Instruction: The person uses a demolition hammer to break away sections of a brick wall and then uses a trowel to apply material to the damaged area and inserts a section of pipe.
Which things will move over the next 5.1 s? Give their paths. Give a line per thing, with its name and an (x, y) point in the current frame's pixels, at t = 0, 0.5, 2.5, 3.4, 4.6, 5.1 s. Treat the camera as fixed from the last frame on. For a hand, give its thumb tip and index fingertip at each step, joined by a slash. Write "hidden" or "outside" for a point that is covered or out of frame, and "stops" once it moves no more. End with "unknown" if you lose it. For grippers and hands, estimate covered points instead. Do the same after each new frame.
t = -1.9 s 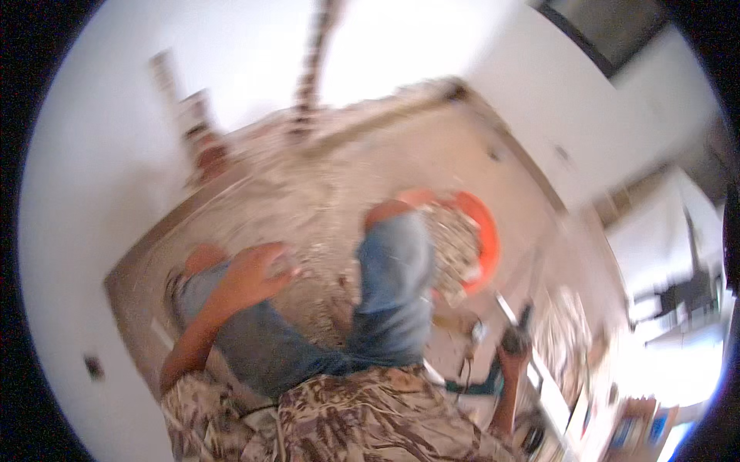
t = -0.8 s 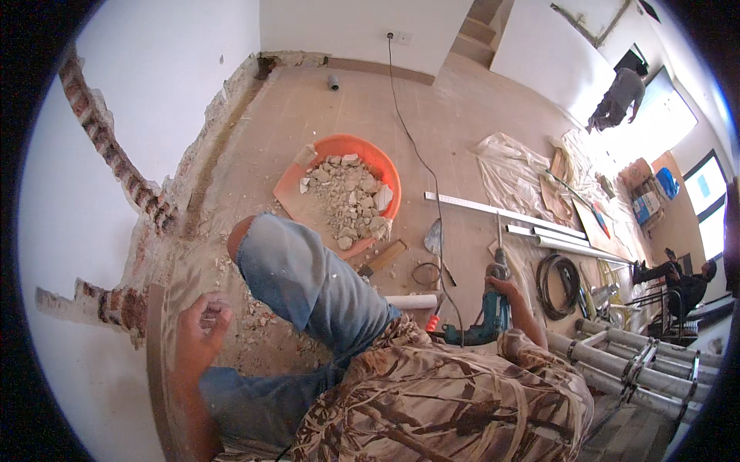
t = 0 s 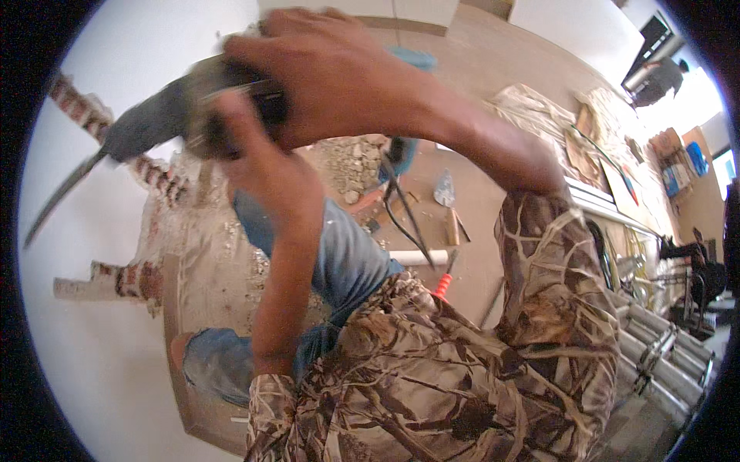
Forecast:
teal Makita demolition hammer: (249, 92) (42, 291) (195, 282) (118, 230) (175, 279) (105, 252)
right hand: (262, 135)/(236, 66) (239, 137)/(226, 80) (249, 312)/(235, 275) (122, 244)/(116, 205) (228, 306)/(202, 261) (104, 291)/(98, 239)

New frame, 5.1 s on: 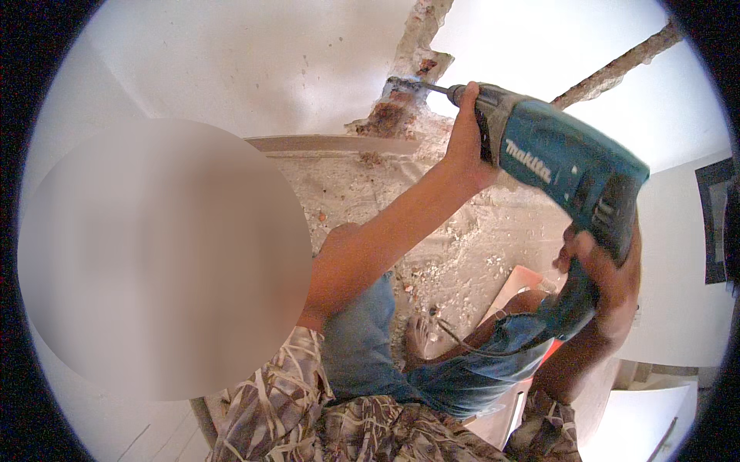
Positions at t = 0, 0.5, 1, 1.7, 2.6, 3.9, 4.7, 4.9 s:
teal Makita demolition hammer: (549, 150) (518, 201) (498, 235) (537, 113) (496, 230) (496, 214) (522, 222) (518, 224)
left hand: (470, 82)/(510, 92) (467, 116)/(509, 135) (467, 138)/(491, 160) (450, 63)/(500, 72) (464, 139)/(486, 158) (454, 115)/(483, 139) (473, 125)/(495, 140) (475, 129)/(494, 144)
right hand: (579, 237)/(592, 183) (519, 279)/(556, 233) (479, 311)/(523, 283) (571, 182)/(589, 134) (486, 304)/(520, 284) (485, 296)/(537, 263) (522, 305)/(561, 261) (518, 310)/(549, 274)

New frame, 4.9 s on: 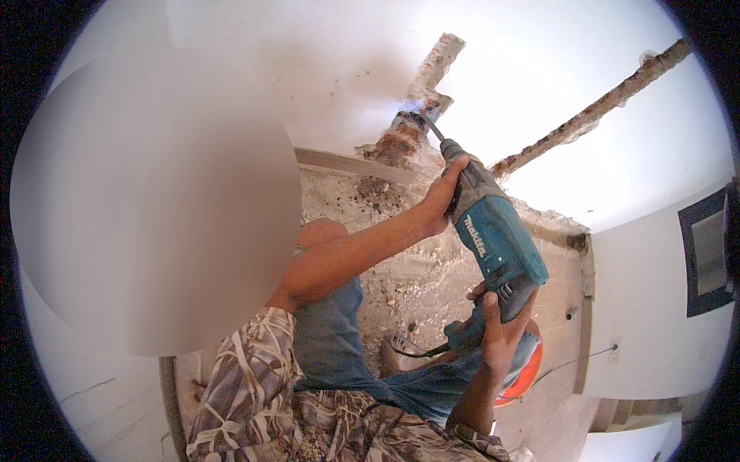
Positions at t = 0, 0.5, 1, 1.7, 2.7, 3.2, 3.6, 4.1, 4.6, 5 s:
teal Makita demolition hammer: (494, 231) (476, 218) (467, 254) (472, 226) (472, 233) (499, 185) (498, 217) (480, 244) (463, 232) (489, 154)
left hand: (465, 157)/(480, 173) (449, 150)/(465, 167) (456, 172)/(470, 192) (453, 147)/(472, 168) (456, 155)/(474, 176) (457, 124)/(485, 141) (464, 144)/(491, 166) (454, 162)/(469, 179) (445, 151)/(461, 172) (434, 104)/(473, 118)
right hand: (491, 291)/(518, 270) (468, 275)/(508, 255) (439, 314)/(489, 295) (450, 284)/(500, 273) (456, 294)/(498, 279) (503, 234)/(537, 210) (494, 273)/(527, 248) (467, 305)/(499, 284) (443, 296)/(497, 279) (497, 204)/(528, 172)

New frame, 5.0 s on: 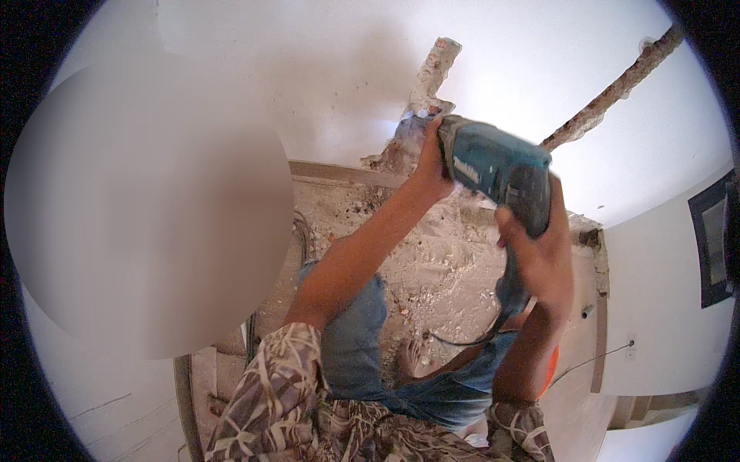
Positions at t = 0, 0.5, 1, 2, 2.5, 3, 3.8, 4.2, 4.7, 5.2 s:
teal Makita demolition hammer: (491, 159) (491, 243) (488, 259) (519, 169) (503, 198) (503, 231) (549, 95) (511, 140) (448, 266) (446, 266)
left hand: (433, 111)/(475, 123) (461, 163)/(485, 180) (463, 178)/(477, 191) (456, 108)/(492, 119) (462, 131)/(495, 146) (473, 150)/(498, 166) (474, 77)/(511, 83) (460, 103)/(497, 111) (441, 183)/(456, 205) (440, 187)/(451, 207)
right hand: (500, 213)/(532, 176) (481, 305)/(522, 277) (473, 325)/(512, 301) (528, 224)/(554, 189) (505, 268)/(547, 231) (492, 297)/(535, 271) (590, 108)/(589, 112) (532, 198)/(554, 156) (419, 339)/(472, 304) (423, 339)/(468, 298)

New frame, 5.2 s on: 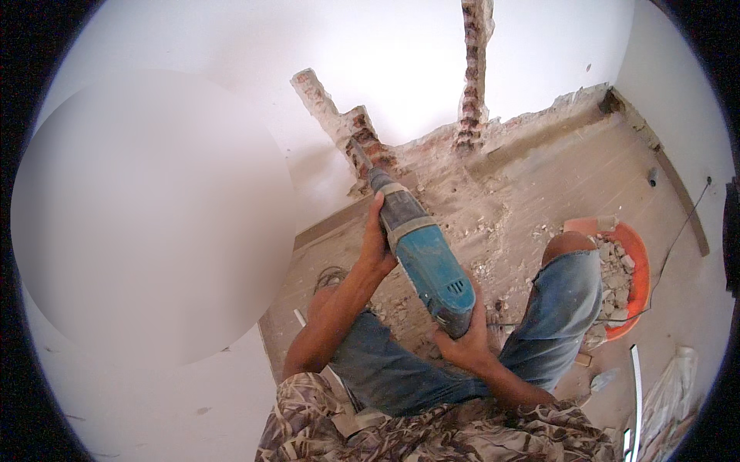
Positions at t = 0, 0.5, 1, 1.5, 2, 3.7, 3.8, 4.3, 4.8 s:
teal Makita demolition hammer: (425, 254) (422, 257) (416, 243) (378, 241) (400, 252) (406, 242) (406, 238) (423, 213) (463, 194)
left hand: (377, 192)/(407, 196) (375, 195)/(405, 200) (366, 185)/(399, 190) (339, 185)/(379, 187) (355, 191)/(391, 194) (357, 182)/(391, 182) (358, 178)/(392, 178) (358, 162)/(396, 161) (374, 140)/(417, 134)
right hand: (438, 330)/(462, 270) (439, 332)/(462, 275) (432, 321)/(454, 260) (388, 322)/(412, 254) (419, 335)/(439, 269) (428, 318)/(446, 255) (428, 315)/(445, 250) (443, 291)/(462, 227) (485, 274)/(535, 216)

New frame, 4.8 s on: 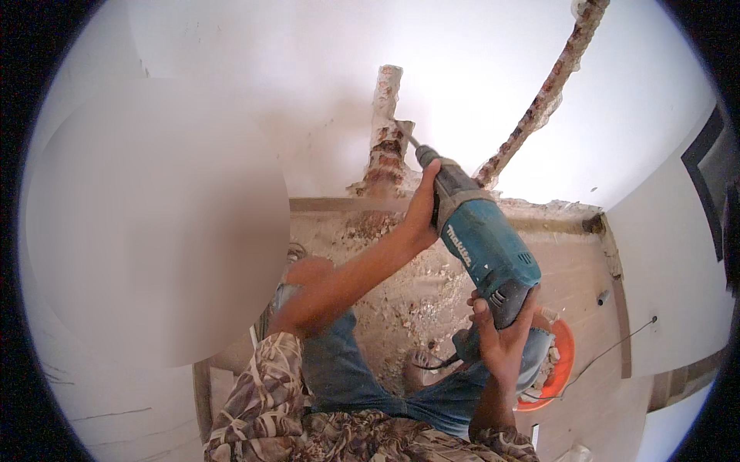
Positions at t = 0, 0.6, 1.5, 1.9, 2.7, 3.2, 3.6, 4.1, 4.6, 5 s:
teal Makita demolition hammer: (480, 234) (500, 179) (473, 215) (474, 150) (466, 191) (474, 171) (460, 124) (478, 161) (478, 237) (481, 223)
left hand: (432, 157)/(461, 172) (429, 127)/(462, 132) (423, 153)/(455, 164) (409, 119)/(449, 117) (414, 141)/(451, 148) (414, 130)/(450, 134) (397, 109)/(436, 102) (418, 123)/(459, 125) (443, 175)/(457, 187) (439, 161)/(462, 174)
right hand: (476, 302)/(522, 276) (511, 237)/(551, 201) (477, 271)/(526, 242) (481, 195)/(510, 151) (477, 236)/(508, 199) (485, 210)/(515, 171) (465, 155)/(491, 106) (491, 201)/(513, 159) (476, 284)/(505, 263) (505, 275)/(532, 251)

